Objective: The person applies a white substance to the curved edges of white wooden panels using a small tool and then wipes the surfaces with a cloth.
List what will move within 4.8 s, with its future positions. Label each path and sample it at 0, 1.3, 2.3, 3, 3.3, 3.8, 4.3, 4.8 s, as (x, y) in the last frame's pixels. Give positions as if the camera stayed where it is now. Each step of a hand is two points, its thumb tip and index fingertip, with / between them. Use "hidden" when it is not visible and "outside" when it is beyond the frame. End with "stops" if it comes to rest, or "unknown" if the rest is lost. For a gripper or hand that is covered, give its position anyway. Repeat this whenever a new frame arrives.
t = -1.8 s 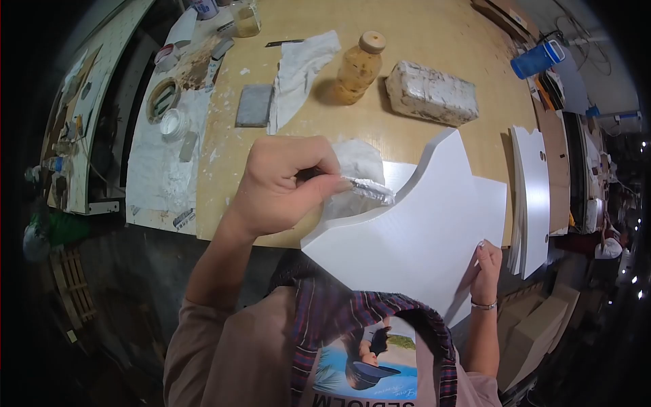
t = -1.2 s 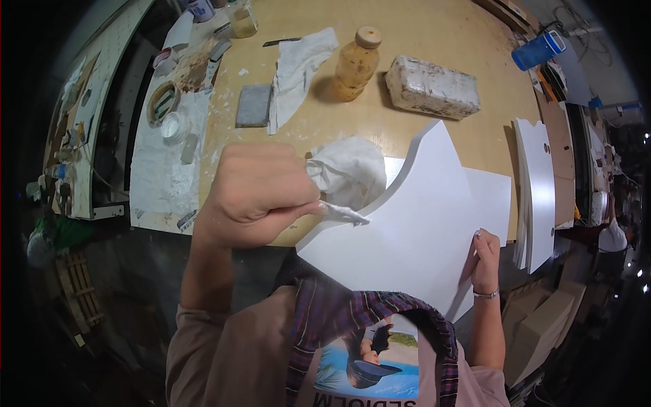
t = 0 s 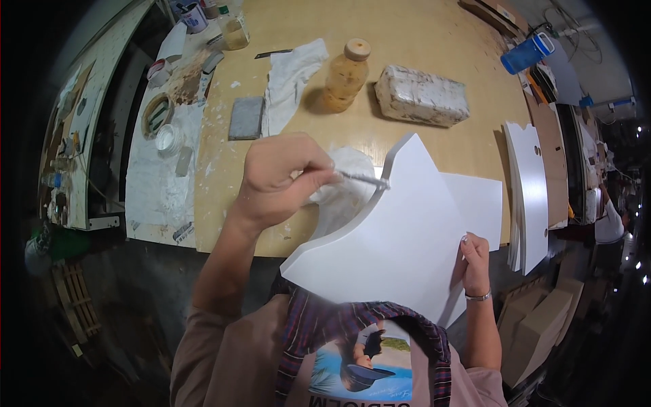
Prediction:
white wooden panel with a curved edge: (395, 242) (421, 234) (416, 232) (407, 234) (409, 233) (411, 236) (414, 242) (409, 244)
small metal blade coated in white paste: (351, 176) (290, 222) (271, 237) (274, 232) (268, 241) (257, 207) (258, 183) (271, 162)
left hand: (333, 176)/(325, 174) (279, 229)/(271, 221) (254, 242)/(246, 244) (260, 234)/(249, 236) (249, 243)/(245, 246) (245, 209)/(237, 210) (248, 186)/(248, 189) (274, 183)/(270, 167)
right hand: (465, 236)/(469, 257) (478, 242)/(481, 262) (472, 240)/(476, 260) (470, 237)/(474, 259) (470, 236)/(471, 259) (473, 242)/(476, 263) (484, 259)/(482, 278) (484, 264)/(482, 282)

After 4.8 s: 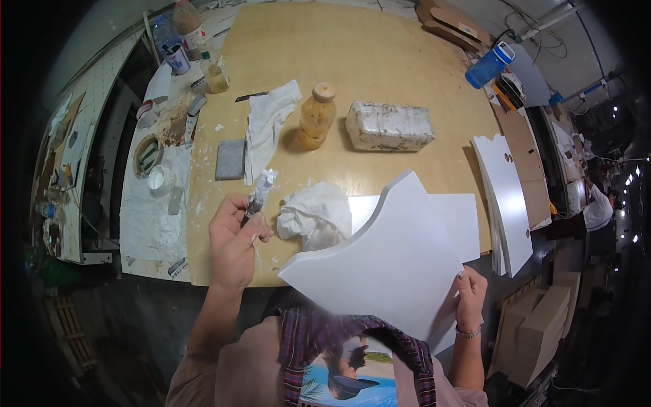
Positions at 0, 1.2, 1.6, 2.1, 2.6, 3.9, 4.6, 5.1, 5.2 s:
white wooden panel with a curved edge: (389, 263) (374, 260) (380, 253) (450, 218) (439, 222) (381, 243) (375, 245) stops
small metal blade coated in white paste: (256, 198) (336, 149) (281, 157) (269, 161) (289, 157) (284, 220) (275, 228) (282, 228) (278, 235)
left hand: (260, 216)/(256, 203) (357, 212)/(337, 162) (298, 205)/(290, 171) (280, 190)/(279, 180) (303, 186)/(297, 174) (276, 223)/(269, 224) (263, 228)/(256, 228) (269, 230)/(261, 228) (267, 235)/(259, 232)
right hand: (461, 271)/(463, 288) (445, 254)/(452, 273) (450, 249)/(456, 269) (505, 254)/(495, 274) (498, 257)/(489, 276) (450, 245)/(459, 264) stops

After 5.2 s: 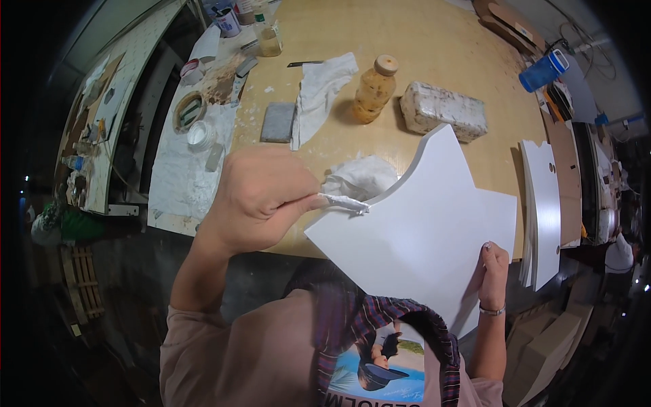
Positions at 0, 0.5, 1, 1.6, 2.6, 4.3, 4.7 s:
small metal blade coated in white paste: (328, 199) (327, 194) (323, 193) (333, 197) (322, 178) (321, 187) (314, 195)
left hand: (315, 198)/(308, 193) (312, 194)/(305, 188) (310, 198)/(300, 189) (303, 196)/(306, 188) (312, 183)/(300, 181) (303, 195)/(294, 192) (305, 196)/(295, 193)

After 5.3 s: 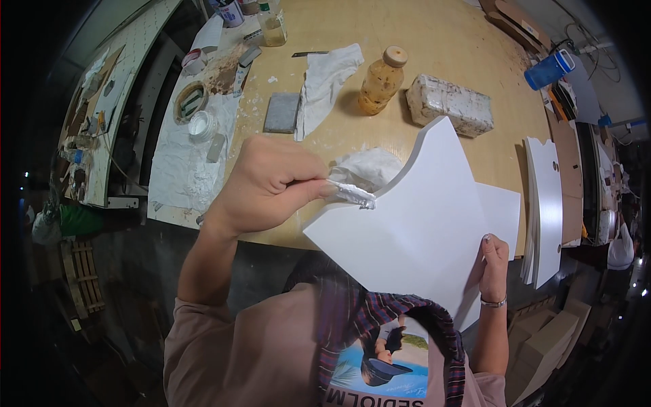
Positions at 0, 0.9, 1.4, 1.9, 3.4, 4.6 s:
white wooden panel with a curved edge: (414, 223) (428, 226) (435, 225) (431, 220) (531, 200) (514, 148)
small metal blade coated in white paste: (337, 190) (236, 131) (194, 128) stops
crumpled white cloth: (367, 169) (367, 169) (367, 169) (374, 169) (395, 146) hidden
left hand: (326, 184)/(320, 182) (223, 145)/(225, 147) (195, 127)/(191, 123) (347, 173)/(365, 159) (393, 121)/(426, 108) (492, 80)/(494, 97)
right hand: (487, 233)/(489, 257) (489, 234)/(493, 255) (496, 236)/(499, 257) (495, 240)/(498, 262) (590, 211)/(573, 200) (504, 142)/(484, 149)

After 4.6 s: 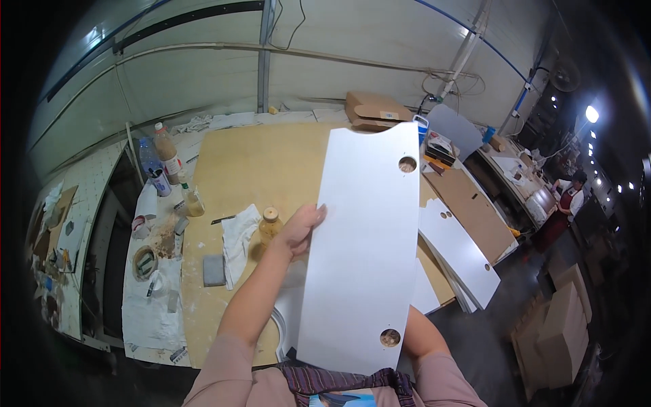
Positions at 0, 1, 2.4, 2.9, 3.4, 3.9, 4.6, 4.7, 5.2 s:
white wooden panel with a curved edge: (361, 239) (325, 243) (322, 307) (307, 312) (310, 324) (303, 327) (316, 326) (317, 325) (299, 331)
left hand: (325, 205)/(334, 214) (287, 260)/(292, 271) (277, 334)/(276, 315) (240, 316)/(243, 302) (234, 309)/(233, 307) (232, 284)/(232, 283) (200, 281)/(201, 278) (165, 286)/(164, 282) (144, 290)/(144, 290)
right hand: (353, 239)/(340, 251) (406, 256)/(409, 273) (398, 297)/(403, 314) (385, 298)/(399, 313) (370, 299)/(388, 312) (365, 300)/(385, 312) (372, 301)/(388, 312) (371, 300)/(388, 311) (354, 301)/(376, 312)

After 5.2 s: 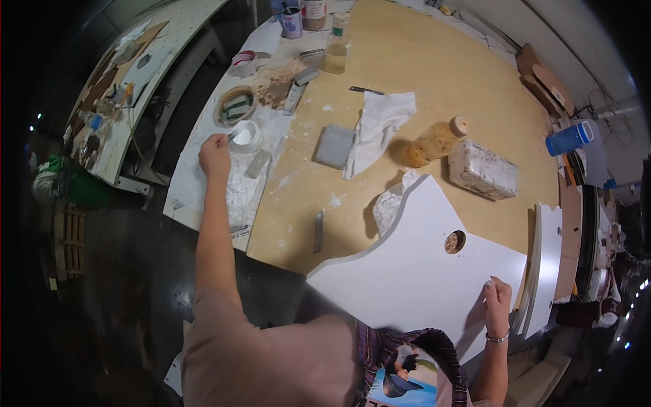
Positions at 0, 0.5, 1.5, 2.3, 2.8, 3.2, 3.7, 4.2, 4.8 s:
white wooden panel with a curved edge: (409, 270) (420, 273) (421, 279) (425, 277) (426, 275) (427, 275) (426, 277) stops
small metal blade coated in white paste: (234, 135) (384, 188) (468, 215) (469, 217) (469, 209) (465, 220) (443, 238) (450, 234) (436, 233)
left hand: (226, 137)/(226, 137) (357, 182)/(355, 181) (410, 186)/(407, 190) (422, 200)/(417, 202) (423, 198)/(420, 199) (420, 205)/(417, 208) (403, 221)/(401, 222) (411, 222)/(405, 223) (394, 218)/(402, 213)
right hand: (490, 279)/(491, 298) (496, 290)/(494, 308) stops

